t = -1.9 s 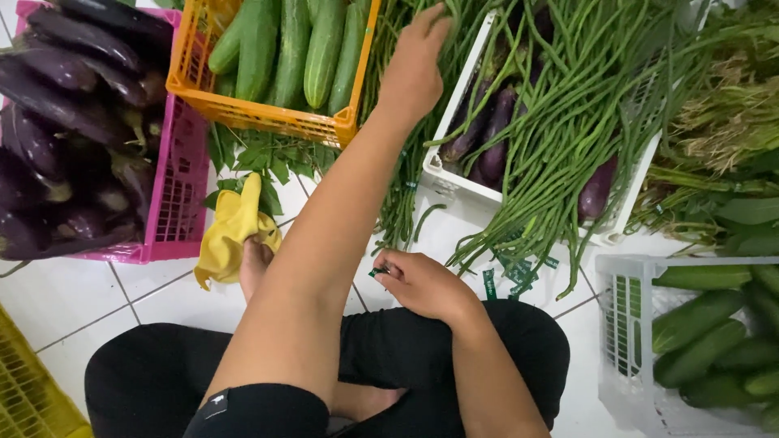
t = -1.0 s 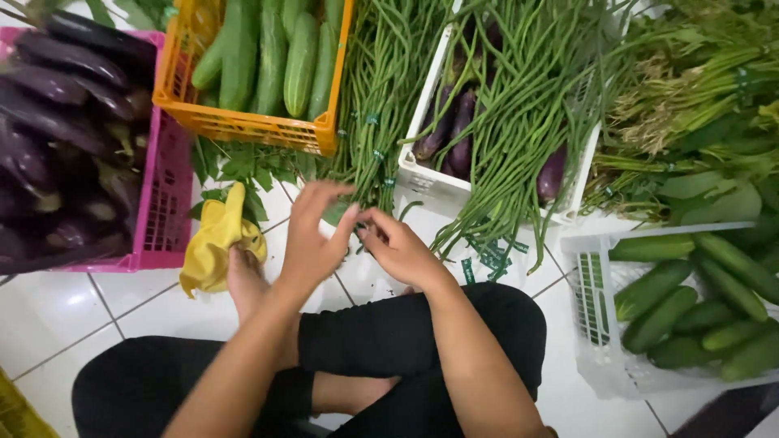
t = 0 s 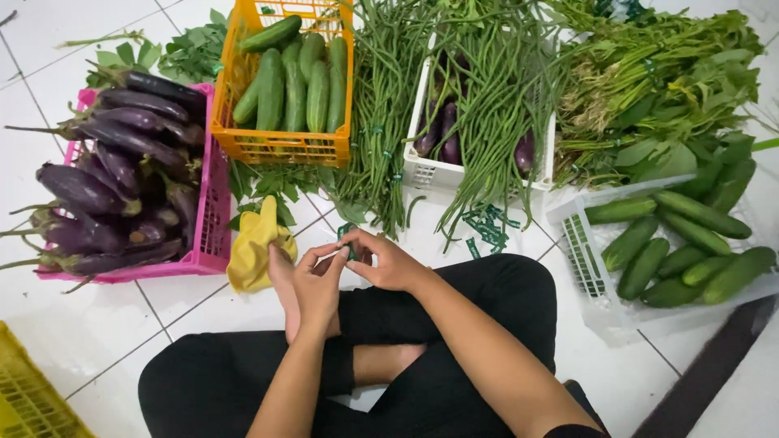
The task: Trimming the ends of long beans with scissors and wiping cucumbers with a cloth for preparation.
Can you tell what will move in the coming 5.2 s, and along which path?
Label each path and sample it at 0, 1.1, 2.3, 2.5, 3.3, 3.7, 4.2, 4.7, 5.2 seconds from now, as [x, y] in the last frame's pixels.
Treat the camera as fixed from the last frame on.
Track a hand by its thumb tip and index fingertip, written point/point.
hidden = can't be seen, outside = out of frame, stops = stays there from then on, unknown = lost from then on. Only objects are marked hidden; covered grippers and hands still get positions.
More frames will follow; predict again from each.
green cucumber: [629, 242] [629, 242] [629, 242] [629, 242] [629, 242] [658, 224] [348, 247] [238, 243] [257, 241]
small piece of green tape: [351, 249] [299, 221] hidden hidden hidden hidden hidden hidden hidden
left hand: [347, 253]/[339, 249] [315, 223]/[296, 224] [345, 244]/[339, 237] [345, 246]/[339, 237] [344, 249]/[341, 238] [355, 249]/[352, 237] [362, 263]/[353, 231] [253, 257]/[229, 236] [270, 255]/[256, 232]
right hand: [351, 262]/[340, 243] [346, 244]/[343, 205] [595, 199]/[603, 192] [652, 219]/[695, 212] [590, 247]/[619, 257] [647, 252]/[639, 244] [382, 299]/[377, 259] [264, 231]/[263, 271] [280, 330]/[248, 301]

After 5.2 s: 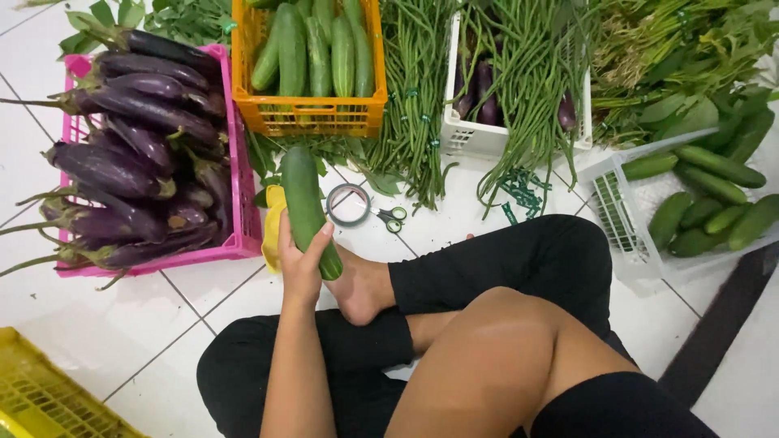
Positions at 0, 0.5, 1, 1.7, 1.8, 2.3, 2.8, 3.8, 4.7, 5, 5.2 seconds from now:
green cucumber: [309, 212] [256, 215] [265, 214] [434, 294] [446, 316] [623, 377] [529, 207] [422, 153] [386, 147] [436, 158] [419, 152]
yellow cloth: [275, 225] [275, 225] [303, 177] [442, 228] [471, 263] [558, 239] [514, 111] [419, 143] [372, 162] [427, 127] [437, 141]
left hand: [330, 226]/[306, 202] [267, 225]/[245, 197] [284, 230]/[256, 199] [424, 278]/[421, 253] [413, 273]/[428, 270] [579, 331]/[538, 243] [513, 257]/[496, 167] [412, 172]/[399, 152] [374, 160]/[373, 154] [440, 212]/[416, 150] [410, 189]/[387, 151]
right hand: [338, 305]/[305, 276] [307, 183]/[300, 176] [311, 177]/[311, 178] [449, 215]/[455, 205] [468, 252]/[476, 247] [556, 239]/[595, 185] [538, 95]/[518, 77] [432, 123]/[432, 99] [385, 169]/[388, 131] [445, 125]/[431, 123] [452, 115]/[447, 116]

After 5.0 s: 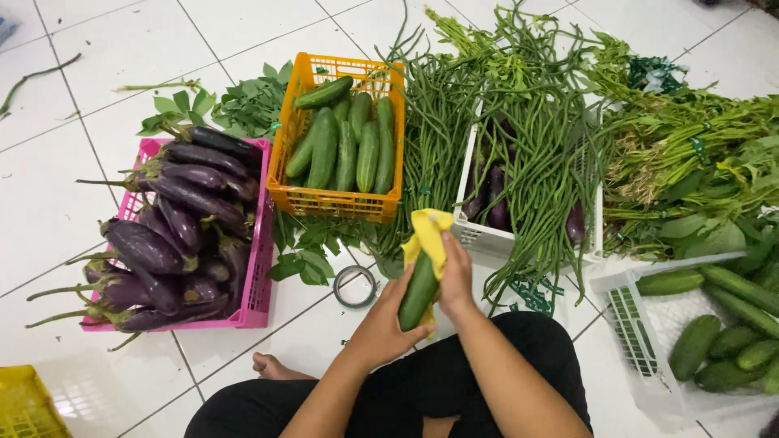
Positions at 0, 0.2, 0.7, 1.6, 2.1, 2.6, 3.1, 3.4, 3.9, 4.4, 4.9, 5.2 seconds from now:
green cucumber: [421, 286] [407, 276] [367, 287] [391, 302] [390, 296] [419, 293] [406, 300] [390, 296] [411, 289] [347, 265] [396, 260] [419, 300]
yellow cloth: [430, 238] [439, 251] [386, 294] [412, 251] [408, 268] [453, 247] [427, 247] [406, 256] [415, 245] [387, 279] [435, 239] [425, 263]
left hand: [430, 330]/[413, 264] [404, 302]/[386, 261] [370, 272]/[354, 258] [357, 277]/[383, 276] [397, 288]/[382, 262] [415, 317]/[412, 288] [382, 285]/[404, 294] [375, 278]/[390, 288] [420, 319]/[401, 279] [370, 275]/[356, 272] [402, 289]/[387, 262] [411, 334]/[411, 309]
right hand: [446, 239]/[437, 231] [454, 229]/[453, 225] [391, 280]/[379, 286] [422, 264]/[406, 256] [418, 275]/[415, 258] [476, 236]/[459, 230] [454, 234]/[437, 232] [404, 253]/[406, 244] [442, 237]/[432, 221] [397, 272]/[387, 274] [448, 239]/[435, 232] [451, 239]/[433, 241]

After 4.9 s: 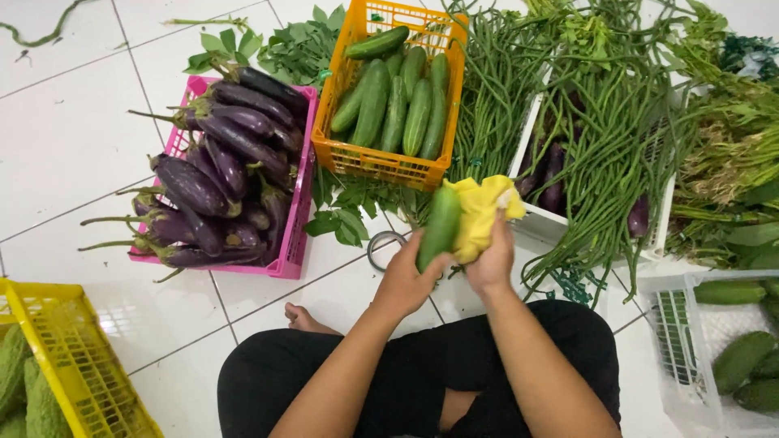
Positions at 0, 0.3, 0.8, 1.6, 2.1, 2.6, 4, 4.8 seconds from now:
green cucumber: [439, 229] [460, 273] [439, 259] [431, 244] [445, 245] [476, 241] [461, 258] [445, 246]
yellow cloth: [482, 212] [470, 236] [443, 224] [467, 226] [452, 249] [495, 222] [485, 223] [470, 207]
left hand: [447, 261]/[432, 230] [450, 307]/[451, 281] [442, 289]/[430, 252] [437, 259]/[406, 221] [449, 259]/[441, 225] [472, 278]/[446, 252] [462, 289]/[444, 282] [443, 278]/[434, 260]
right hand: [498, 213]/[482, 204] [502, 214]/[481, 214] [444, 219]/[447, 210] [481, 203]/[480, 205] [473, 237]/[446, 231] [523, 205]/[499, 200] [519, 205]/[499, 219] [477, 220]/[497, 183]

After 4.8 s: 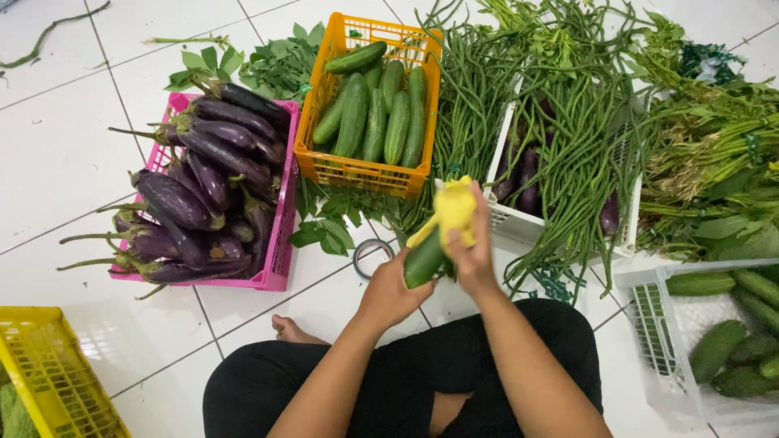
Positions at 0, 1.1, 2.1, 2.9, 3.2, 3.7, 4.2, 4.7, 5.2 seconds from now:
green cucumber: [430, 252] [391, 257] [451, 247] [446, 272] [447, 271] [429, 243] [446, 256] [380, 246] [442, 262]
yellow cloth: [453, 213] [414, 245] [471, 220] [463, 231] [466, 235] [462, 215] [473, 215] [414, 272] [443, 244]
left hand: [429, 283]/[420, 266] [401, 253]/[394, 246] [439, 286]/[429, 233] [441, 308]/[432, 288] [433, 298]/[426, 275] [440, 284]/[425, 255] [444, 303]/[428, 256] [390, 246]/[359, 227] [449, 287]/[428, 232]
right hand: [460, 226]/[478, 190] [401, 264]/[412, 253] [495, 225]/[474, 218] [469, 214]/[465, 221] [477, 217]/[476, 224] [462, 224]/[458, 225] [506, 213]/[488, 202] [418, 256]/[411, 254] [482, 238]/[451, 229]

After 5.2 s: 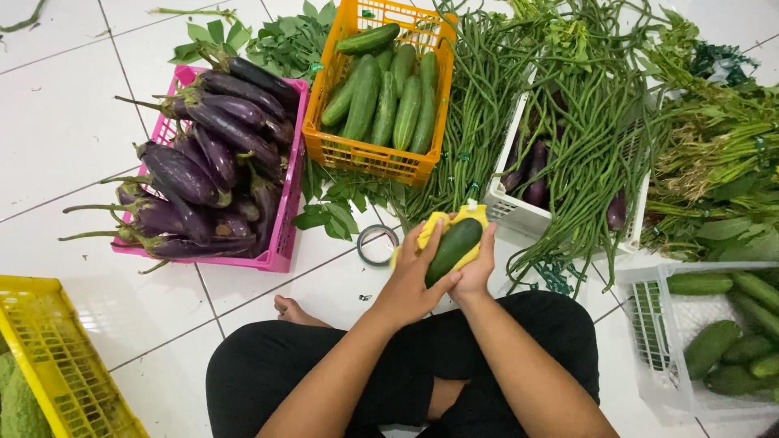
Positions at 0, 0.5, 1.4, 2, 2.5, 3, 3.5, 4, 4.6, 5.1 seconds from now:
green cucumber: [453, 249] [463, 252] [438, 243] [417, 240] [449, 251] [429, 242] [447, 258] [439, 258] [460, 259] [396, 247]
yellow cloth: [453, 231] [491, 220] [464, 199] [426, 211] [466, 215] [452, 211] [471, 223] [459, 224] [489, 221] [442, 251]
left hand: [460, 274]/[441, 218] [459, 292]/[438, 253] [437, 274]/[427, 251] [424, 270]/[415, 236] [444, 282]/[432, 241] [436, 270]/[421, 236] [437, 289]/[434, 261] [437, 285]/[432, 260] [455, 291]/[449, 246] [401, 252]/[379, 243]
right hand: [493, 228]/[462, 217] [507, 211]/[495, 206] [434, 240]/[484, 174] [422, 259]/[449, 193] [485, 201]/[474, 212] [461, 211]/[473, 183] [481, 209]/[477, 218] [468, 220]/[473, 209] [502, 199]/[508, 197] [436, 231]/[432, 234]

